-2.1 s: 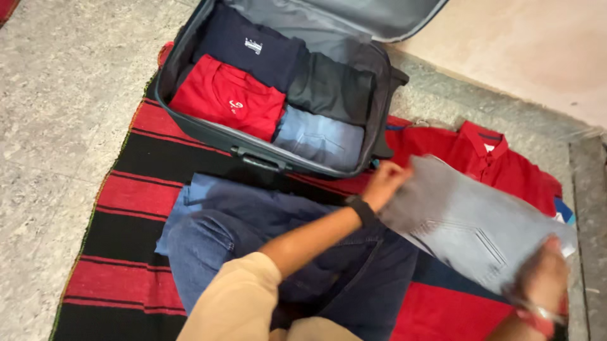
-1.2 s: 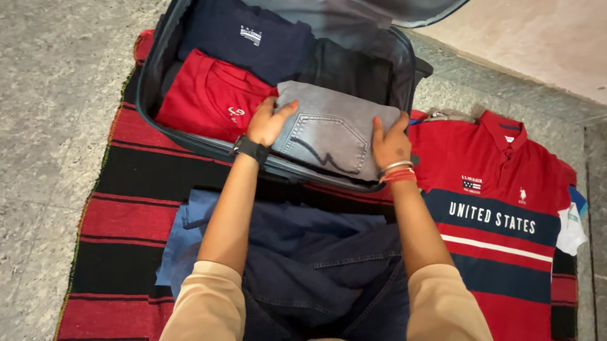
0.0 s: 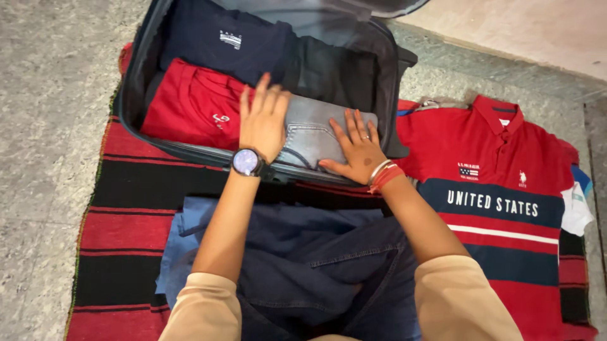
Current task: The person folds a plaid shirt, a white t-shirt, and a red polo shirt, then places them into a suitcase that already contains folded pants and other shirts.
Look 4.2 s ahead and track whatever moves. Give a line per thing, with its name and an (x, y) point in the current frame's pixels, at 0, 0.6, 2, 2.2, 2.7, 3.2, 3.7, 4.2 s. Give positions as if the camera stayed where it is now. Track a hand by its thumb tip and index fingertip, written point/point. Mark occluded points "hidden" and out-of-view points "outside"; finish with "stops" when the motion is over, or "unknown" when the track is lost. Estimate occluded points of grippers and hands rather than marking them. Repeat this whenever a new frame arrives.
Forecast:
left hand: (281, 117)/(280, 95) (310, 150)/(289, 103) (317, 192)/(311, 120) (321, 180)/(309, 122) (320, 176)/(309, 124) (319, 175)/(309, 123) (319, 169)/(309, 119) (321, 158)/(311, 140)
right hand: (323, 166)/(334, 120) (327, 178)/(333, 126) (340, 177)/(340, 126) (341, 178)/(343, 127) (342, 186)/(344, 132) (329, 177)/(341, 129) (326, 173)/(339, 125) (325, 169)/(338, 123)

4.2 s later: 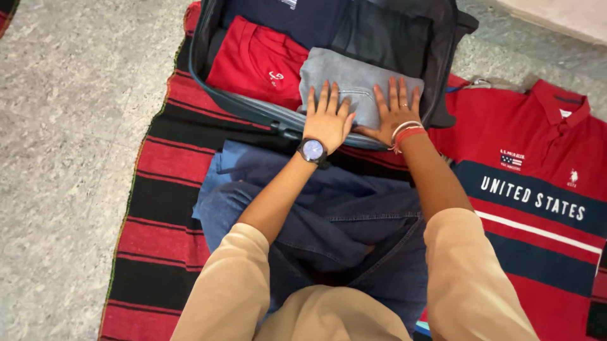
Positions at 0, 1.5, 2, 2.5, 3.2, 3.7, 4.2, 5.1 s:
left hand: (354, 116)/(346, 98) (363, 150)/(362, 125) (364, 162)/(364, 121) (364, 166)/(367, 123) (367, 167)/(374, 124) (370, 162)/(377, 126) (365, 161)/(374, 122) (369, 163)/(373, 120)
right hand: (357, 130)/(377, 86) (374, 155)/(389, 129) (407, 262)/(440, 245) (406, 285)/(441, 272) (406, 288)/(443, 275) (404, 289)/(439, 274) (433, 269)/(437, 269) (438, 269)/(442, 273)

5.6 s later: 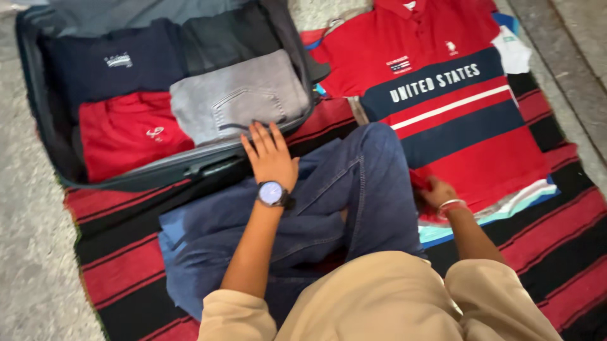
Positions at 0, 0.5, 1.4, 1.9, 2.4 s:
red polo shirt with navy stripes: (444, 99) (442, 69) (380, 150) (408, 147) (505, 81)
left hand: (299, 158)/(272, 121) (335, 165)/(332, 146) (313, 147)/(307, 133) (334, 114)/(333, 106) (440, 119)/(443, 103)
right hand: (421, 186)/(428, 177) (487, 135)/(487, 122) (368, 226)/(366, 218) (514, 256)/(506, 239) (485, 208)/(493, 200)

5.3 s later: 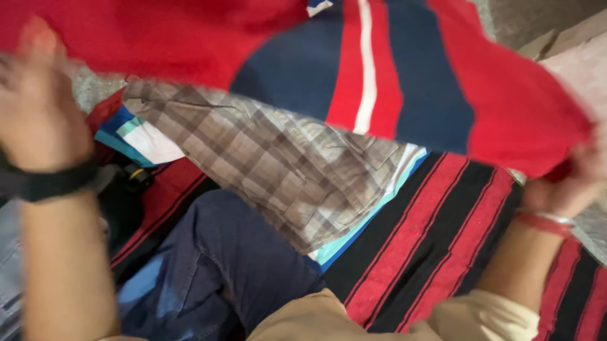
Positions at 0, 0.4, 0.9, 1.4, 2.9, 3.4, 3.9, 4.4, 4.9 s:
red polo shirt with navy stripes: (322, 66) (292, 135) (297, 126) (313, 101) (275, 135) (282, 136) (275, 130) (261, 125) (259, 123)
left hand: (57, 64)/outside (168, 187)/(156, 181) (201, 128)/(190, 124) (214, 99)/(200, 75) (154, 174)/(138, 164) (218, 95)/(210, 79) (191, 77)/(189, 82) (192, 87)/(181, 76) (178, 112)/(163, 97)
right hand: (566, 153)/(585, 138) (414, 216)/(409, 210) (417, 197)/(412, 197) (390, 178)/(398, 180) (393, 212)/(397, 208) (385, 114)/(387, 93) (323, 85)/(328, 68) (248, 59)/(257, 34) (217, 78)/(212, 58)

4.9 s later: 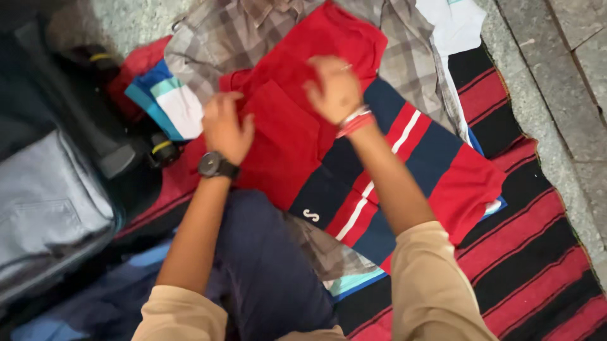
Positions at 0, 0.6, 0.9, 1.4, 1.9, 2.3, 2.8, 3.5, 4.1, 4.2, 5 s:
red polo shirt with navy stripes: (340, 161) (342, 173) (344, 164) (355, 143) (344, 147) (337, 153) (339, 155) (336, 143) (349, 137) (346, 128) (340, 162)
left hand: (250, 117)/(238, 96) (204, 170)/(214, 150) (207, 164)/(206, 152) (202, 151)/(195, 147) (211, 155)/(200, 137) (226, 169)/(219, 156) (214, 166)/(204, 138) (314, 217)/(324, 178) (333, 211)/(333, 176) (336, 207)/(334, 173) (295, 138)/(288, 124)
right hand: (309, 87)/(313, 61) (320, 103)/(323, 95) (328, 105)/(324, 88) (355, 203)/(355, 199) (346, 190)/(350, 186) (326, 165)/(332, 157) (326, 189)/(340, 187) (469, 183)/(478, 174) (408, 81)/(421, 70) (376, 54)/(399, 29) (449, 145)/(451, 128)

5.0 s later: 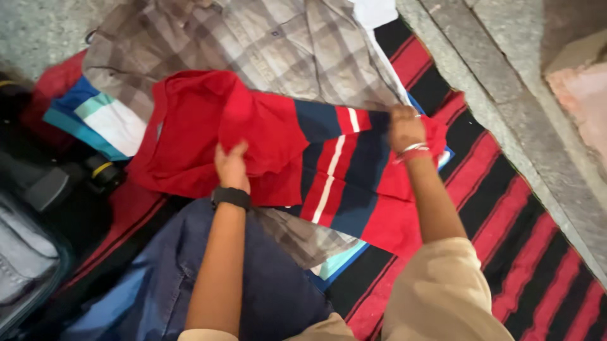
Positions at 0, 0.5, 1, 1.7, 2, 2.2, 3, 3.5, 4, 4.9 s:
red polo shirt with navy stripes: (294, 156) (290, 156) (285, 162) (263, 173) (245, 158) (251, 151) (275, 150) (275, 154) stops
left hand: (243, 139)/(233, 126) (203, 134)/(207, 117) (161, 137)/(162, 128) (186, 157)/(174, 130) (177, 161)/(165, 138) (176, 156)/(178, 140) (198, 154)/(158, 128) (190, 156)/(159, 125) (191, 154)/(178, 136) (173, 163)/(158, 135)
right hand: (391, 124)/(390, 108) (417, 128)/(417, 119) (433, 176)/(441, 167) (255, 135)/(264, 117) (178, 48)/(171, 28) (199, 22)/(197, 0) (381, 167)/(400, 153) (297, 116)/(301, 112) (292, 151)/(316, 127) (393, 180)/(418, 173)

